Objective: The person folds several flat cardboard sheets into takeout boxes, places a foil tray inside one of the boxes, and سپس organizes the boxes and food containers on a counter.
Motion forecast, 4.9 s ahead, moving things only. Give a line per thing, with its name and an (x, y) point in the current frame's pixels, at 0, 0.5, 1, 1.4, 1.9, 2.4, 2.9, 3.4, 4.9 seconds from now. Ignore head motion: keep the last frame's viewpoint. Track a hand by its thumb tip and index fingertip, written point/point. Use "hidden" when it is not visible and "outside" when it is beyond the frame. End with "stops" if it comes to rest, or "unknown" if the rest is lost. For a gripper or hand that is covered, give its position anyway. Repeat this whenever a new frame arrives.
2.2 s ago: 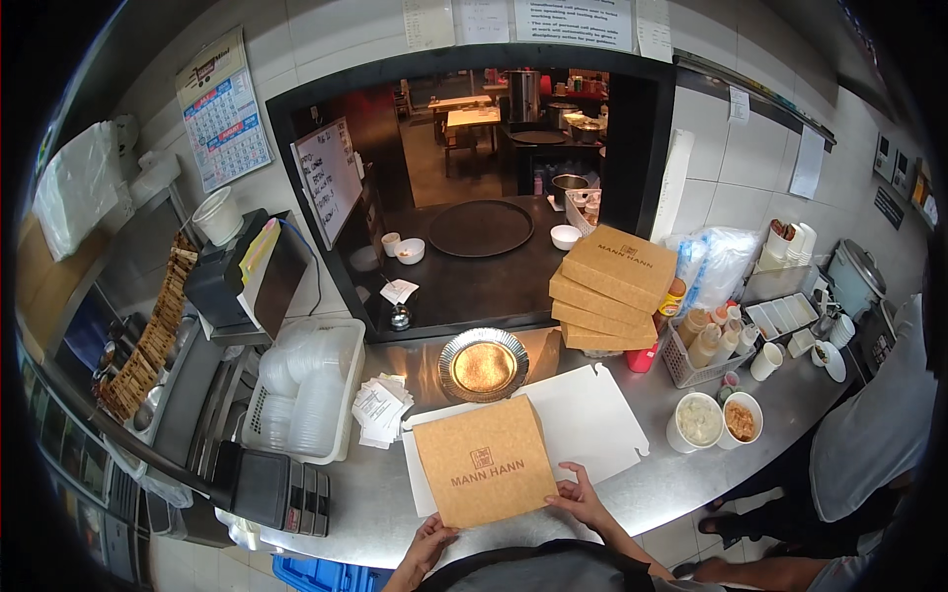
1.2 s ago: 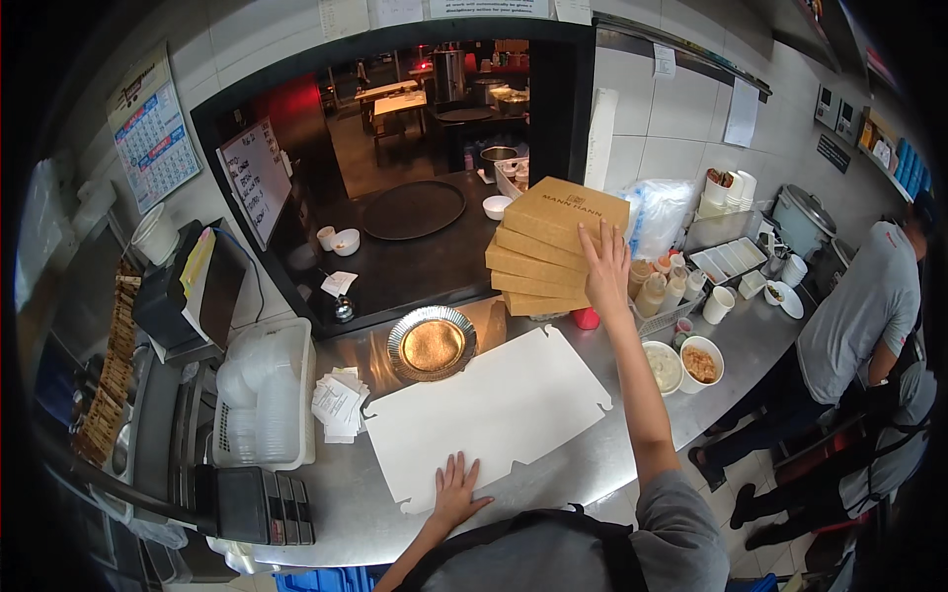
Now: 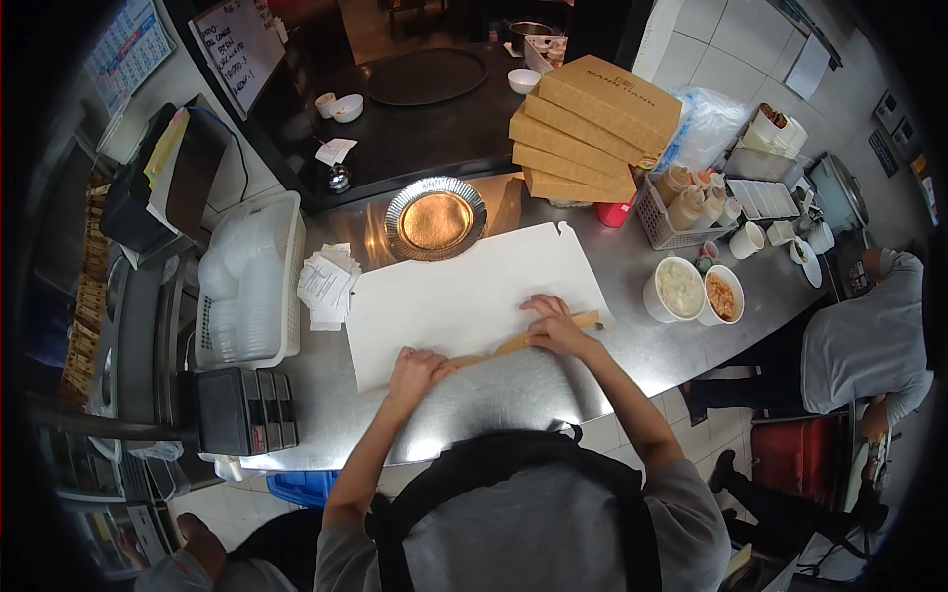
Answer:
white and brown cardboard box blank: (471, 303) (472, 299) (468, 302) (470, 307) (512, 223) (414, 246) (486, 333) (484, 324) (483, 324)
left hand: (453, 372)/(443, 358) (473, 338)/(470, 313) (386, 344)/(362, 325) (431, 382)/(424, 371) (357, 359)/(376, 368) (368, 358)/(332, 338) (451, 408)/(448, 388) (458, 385)/(442, 380) (505, 374)/(503, 358)
right hand: (529, 345)/(535, 340) (484, 324)/(487, 303) (585, 297)/(585, 278) (599, 292)/(598, 279) (577, 333)/(584, 294) (587, 318)/(583, 307) (551, 383)/(544, 371) (541, 370)/(552, 364) (514, 276)/(505, 258)

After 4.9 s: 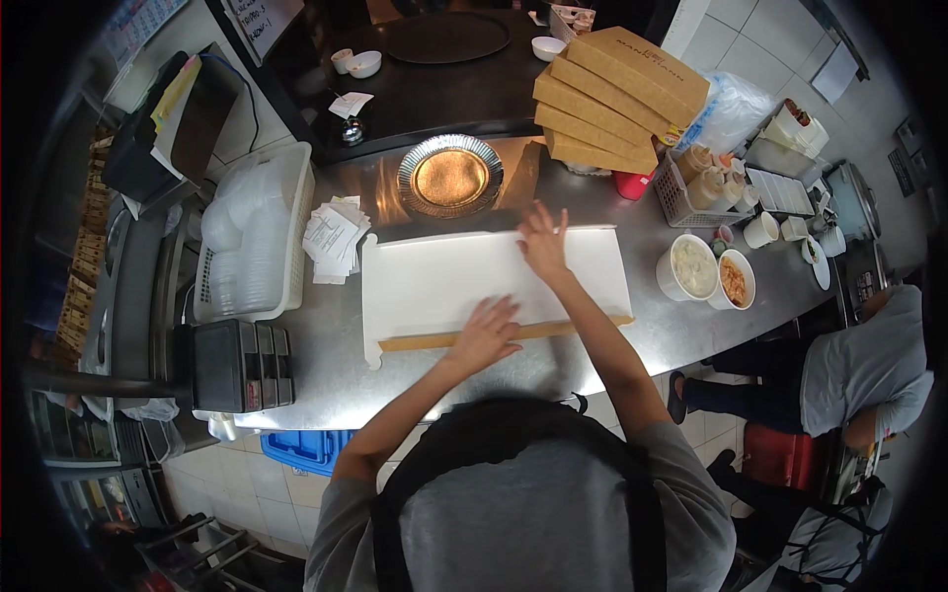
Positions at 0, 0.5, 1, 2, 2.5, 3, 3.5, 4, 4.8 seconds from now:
white and brown cardboard box blank: (493, 286) (497, 237) (489, 235) (471, 282) (459, 236) (462, 235) (458, 227) (385, 181) (442, 263)
left hand: (513, 339)/(512, 322) (450, 290)/(458, 282) (416, 262)/(429, 243) (418, 323)/(421, 311) (422, 296)/(398, 282) (423, 298)/(398, 284) (403, 294)/(396, 295) (372, 294)/(376, 276) (395, 300)/(381, 274)
right hand: (528, 240)/(520, 221) (558, 188)/(547, 175) (572, 199)/(546, 190) (530, 303)/(525, 294) (517, 269)/(534, 251) (448, 327)/(444, 298) (548, 286)/(550, 262) (493, 302)/(491, 259) (507, 282)/(502, 267)

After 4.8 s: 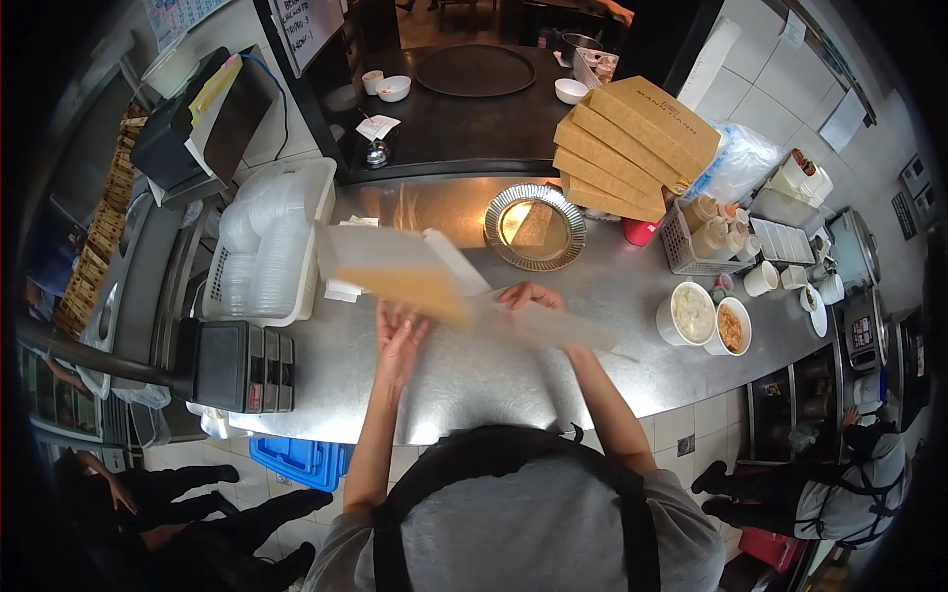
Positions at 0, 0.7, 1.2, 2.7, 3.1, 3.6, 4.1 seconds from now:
white and brown cardboard box blank: (452, 293) (471, 311) (461, 281) (454, 265) (456, 297) (490, 309) (466, 268)
left hand: (403, 323)/(391, 298) (420, 348)/(425, 336) (419, 334)/(413, 328) (405, 327)/(399, 320) (399, 353)/(397, 337) (421, 321)/(417, 287) (418, 297)/(408, 266)
right hand: (512, 316)/(508, 301) (527, 327)/(519, 321) (511, 314)/(520, 305) (522, 314)/(542, 273) (519, 320)/(514, 312) (562, 357)/(558, 364) (542, 367)/(532, 358)

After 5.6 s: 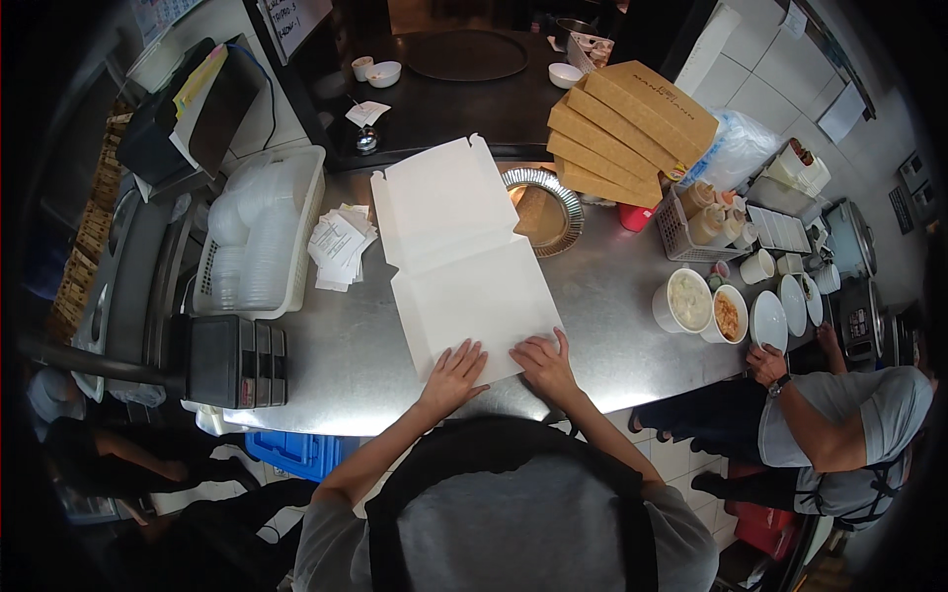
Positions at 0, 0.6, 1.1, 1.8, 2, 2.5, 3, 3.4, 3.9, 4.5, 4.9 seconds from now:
white and brown cardboard box blank: (462, 262) (482, 247) (480, 248) (479, 256) (469, 259) (465, 263) (465, 262) (462, 263) (474, 263) (511, 260) (484, 313)
left hand: (485, 388)/(483, 355) (469, 361)/(469, 344) (469, 348)/(468, 304) (482, 366)/(490, 326) (504, 374)/(522, 349) (542, 399)/(552, 345) unknown
right hand: (523, 372)/(513, 353) (513, 350)/(509, 339) (482, 380)/(474, 353) (550, 370)/(564, 338) (553, 344)/(576, 323) (587, 325)/(587, 312) (568, 346)/(569, 321) (564, 354)/(569, 324) (572, 363)/(581, 329) (594, 361)/(602, 363) (606, 368)/(620, 357)

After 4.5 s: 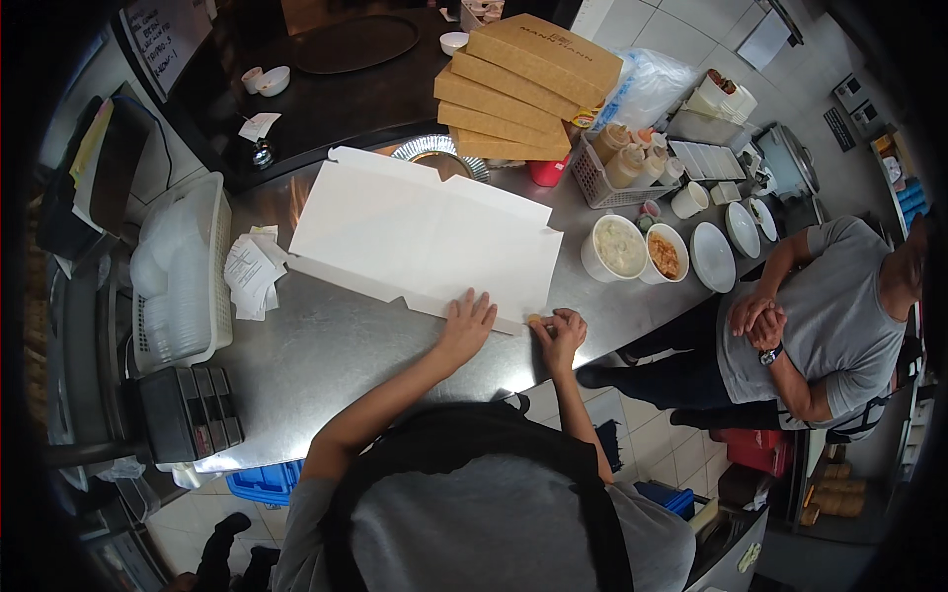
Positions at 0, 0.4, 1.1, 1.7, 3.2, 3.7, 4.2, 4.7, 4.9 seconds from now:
white and brown cardboard box blank: (427, 241) (410, 301) (404, 305) (402, 306) (401, 325) (398, 335) stops
left hand: (483, 324)/(491, 304) (508, 344)/(502, 344) (508, 349)/(512, 348) (510, 348)/(513, 345) (497, 288)/(500, 260) (508, 295)/(493, 288) (497, 295)/(492, 294) (495, 295)/(494, 292) (482, 292)/(479, 288)
right hand: (533, 327)/(542, 326) (547, 331)/(560, 317) (532, 350)/(533, 344) (532, 345)/(537, 340) (533, 294)/(544, 279) (533, 285)/(530, 286) (542, 289)/(539, 287) stops

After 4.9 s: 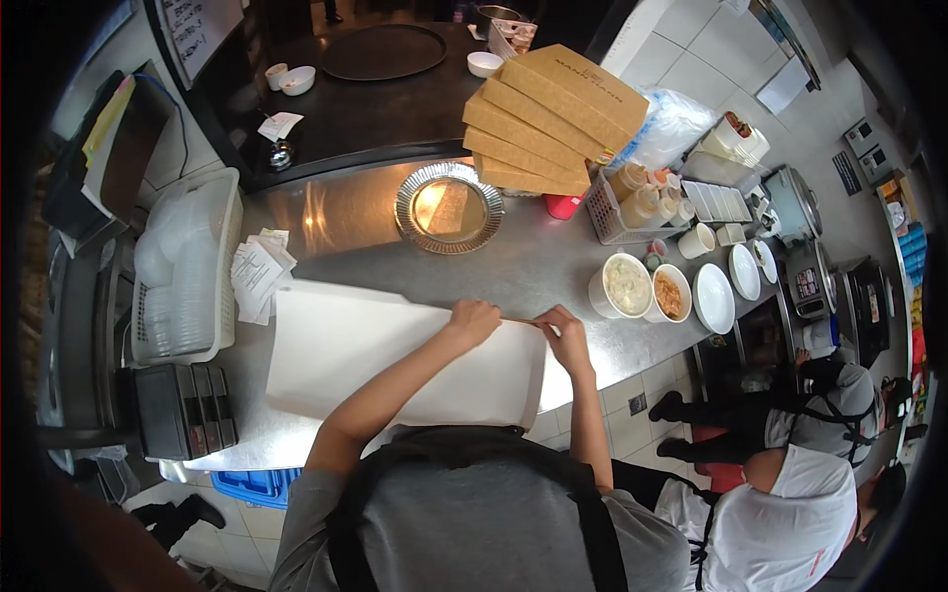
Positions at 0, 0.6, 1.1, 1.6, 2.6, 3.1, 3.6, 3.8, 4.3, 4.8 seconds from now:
white and brown cardboard box blank: (403, 355) (373, 163) (363, 253) (369, 263) (371, 260) (369, 266) (365, 267) (367, 267) (363, 278) (364, 276)
left hand: (489, 319)/(487, 314) (256, 232)/(254, 213) (311, 270)/(275, 249) (412, 378)/(389, 345) (367, 377)/(343, 358) (371, 404)/(364, 387) (373, 395)/(365, 386) (377, 374)/(363, 359) (450, 343)/(448, 341) (441, 338)/(433, 342)
right hand: (543, 325)/(539, 321) (558, 314)/(606, 292) (464, 355)/(451, 346) (454, 343)/(452, 335) (493, 331)/(477, 318) (479, 318)/(481, 314) (476, 312)/(479, 308) (483, 323)/(481, 315) (461, 340)/(462, 335) (465, 335)/(467, 329)

